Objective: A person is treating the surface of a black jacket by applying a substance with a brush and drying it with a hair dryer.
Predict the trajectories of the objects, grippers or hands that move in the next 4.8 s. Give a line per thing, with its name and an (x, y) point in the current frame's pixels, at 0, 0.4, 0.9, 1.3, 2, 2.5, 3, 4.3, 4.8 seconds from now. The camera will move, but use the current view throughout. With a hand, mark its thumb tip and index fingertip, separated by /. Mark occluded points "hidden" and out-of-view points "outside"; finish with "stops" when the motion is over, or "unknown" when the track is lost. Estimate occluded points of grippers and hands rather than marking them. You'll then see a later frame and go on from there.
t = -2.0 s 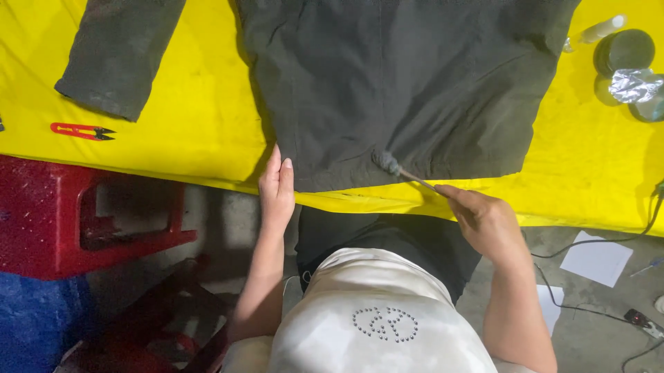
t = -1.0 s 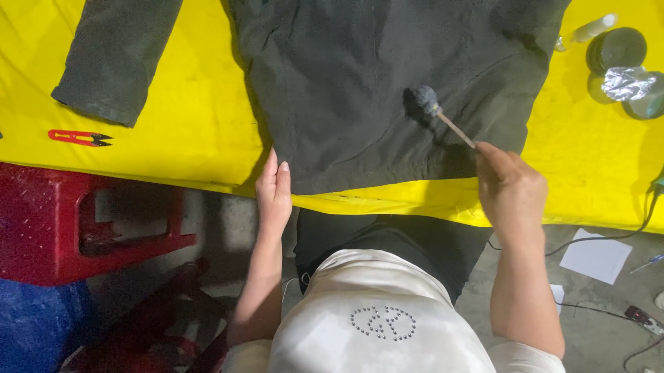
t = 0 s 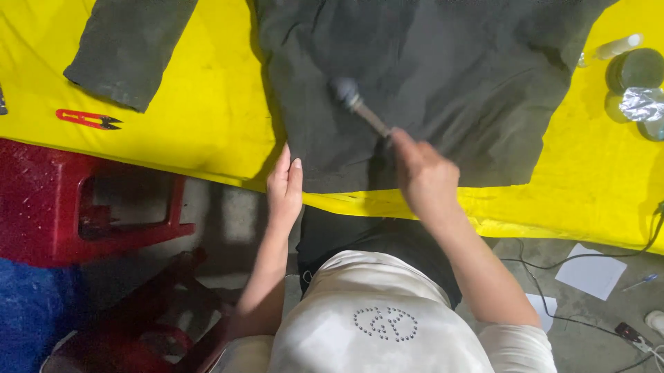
cloth-tipped stick brush: (366, 114) (336, 116) (403, 102) (386, 116) (362, 160) (384, 151) (396, 152) (392, 190) (371, 170)
right hand: (405, 152)/(395, 137) (374, 154)/(360, 136) (432, 152)/(422, 130) (411, 165)/(405, 142) (395, 198)/(384, 181) (413, 189)/(405, 173) (424, 194)/(415, 176) (430, 223)/(416, 208) (410, 206)/(393, 187)

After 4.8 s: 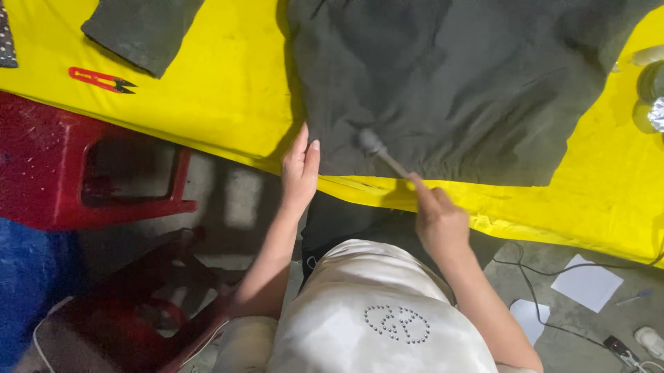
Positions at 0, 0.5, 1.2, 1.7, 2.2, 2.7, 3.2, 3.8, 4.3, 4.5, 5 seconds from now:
cloth-tipped stick brush: (389, 160) (376, 134) (359, 77) (439, 78) (437, 117) (436, 140) (375, 139) (380, 157) (426, 163) (412, 177) (399, 175)
right hand: (426, 199)/(411, 178) (416, 174)/(402, 156) (401, 117)/(384, 94) (466, 128)/(455, 106) (467, 162)/(456, 144) (460, 185)/(456, 166) (409, 180)/(399, 161) (415, 195)/(404, 178) (447, 206)/(441, 186) (437, 219)/(431, 197) (425, 212)/(417, 190)

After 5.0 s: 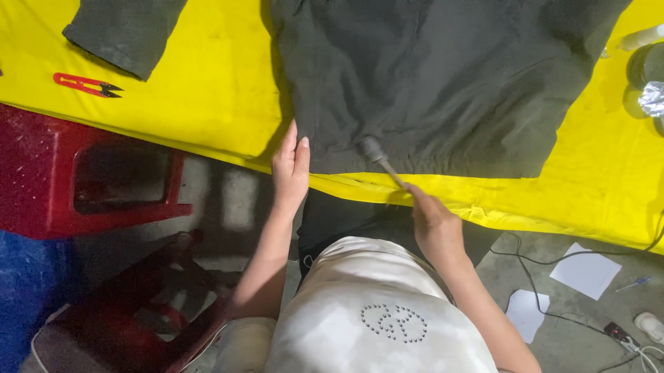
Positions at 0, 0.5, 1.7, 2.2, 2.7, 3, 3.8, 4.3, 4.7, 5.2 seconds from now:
cloth-tipped stick brush: (390, 170) (397, 155) (407, 161) (552, 129) (602, 128) stops
small clear spray bottle: (641, 38) (641, 38) (641, 38) (641, 38) (641, 38) (641, 38) (641, 38) (641, 38) (641, 38) (657, 64)
left hand: (305, 144)/(298, 120) (306, 144)/(297, 121) (304, 142)/(295, 117) (303, 141)/(297, 117) (309, 136)/(305, 116) (311, 136)/(310, 120) (312, 134)/(308, 114) (316, 134)/(314, 117) (311, 135)/(306, 115) (308, 136)/(303, 116)
right hand: (417, 205)/(408, 184) (426, 197)/(418, 176) (431, 203)/(423, 184) (522, 195)/(525, 171) (568, 162)/(586, 155) (633, 99)/(655, 87) outside outside (649, 44)/outside outside

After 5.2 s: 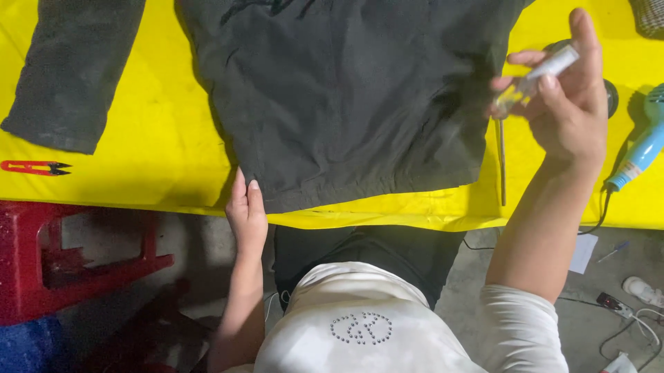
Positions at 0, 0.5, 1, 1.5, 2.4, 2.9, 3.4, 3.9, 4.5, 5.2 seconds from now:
small clear spray bottle: (534, 80) (461, 155) (385, 168) (365, 161) (339, 152) (277, 164) (296, 146) (337, 153) (610, 89) (544, 47)
right hand: (542, 82)/(571, 10) (473, 186)/(458, 89) (386, 168)/(394, 96) (355, 166)/(361, 143) (348, 159)/(334, 124) (302, 170)/(286, 159) (315, 147)/(294, 122) (351, 149)/(340, 126) (595, 80)/(659, 34) (535, 47)/(564, 26)

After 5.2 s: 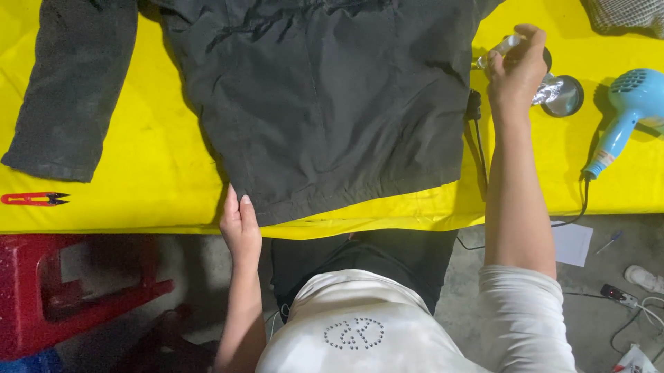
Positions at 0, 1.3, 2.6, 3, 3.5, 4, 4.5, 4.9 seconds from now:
blue hair dryer: (633, 109) (515, 124) (281, 215) (311, 192) (338, 184) (260, 236) (383, 201) (545, 197)
right hand: (494, 51)/(517, 31) (515, 164)/(514, 151) (357, 227)/(340, 226) (382, 220)/(367, 207) (397, 215)/(394, 190) (361, 242)/(353, 242) (448, 228)/(440, 210) (577, 172)/(575, 166)

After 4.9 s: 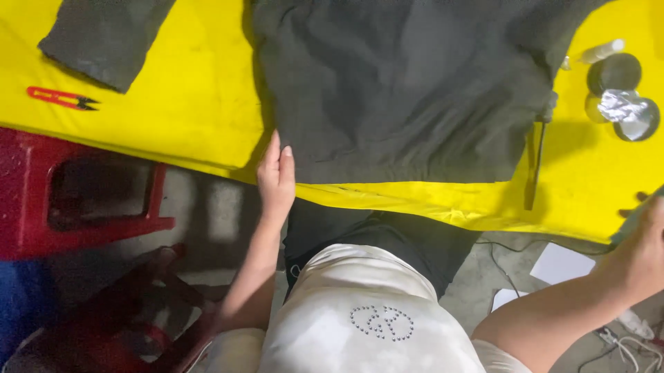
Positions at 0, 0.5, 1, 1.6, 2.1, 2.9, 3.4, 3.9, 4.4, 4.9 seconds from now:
cloth-tipped stick brush: (538, 151) (538, 151) (538, 151) outside (626, 116) outside (590, 123) (508, 152) (428, 180) (485, 188)
blue hair dryer: (643, 216) outside outside outside outside hidden hidden hidden hidden hidden
left hand: (289, 152)/(282, 132) (293, 148)/(285, 129) (293, 147)/(285, 127) (301, 143)/(290, 120) (301, 144)/(293, 123) (299, 145)/(291, 124) (294, 146)/(282, 123) (299, 149)/(281, 125) (320, 179)/(308, 155) (387, 208)/(394, 190)
right hand: outside/(657, 193) outside (544, 162)/(559, 167) (615, 157)/(631, 142) (604, 143)/(615, 120) outside/(661, 120) unknown

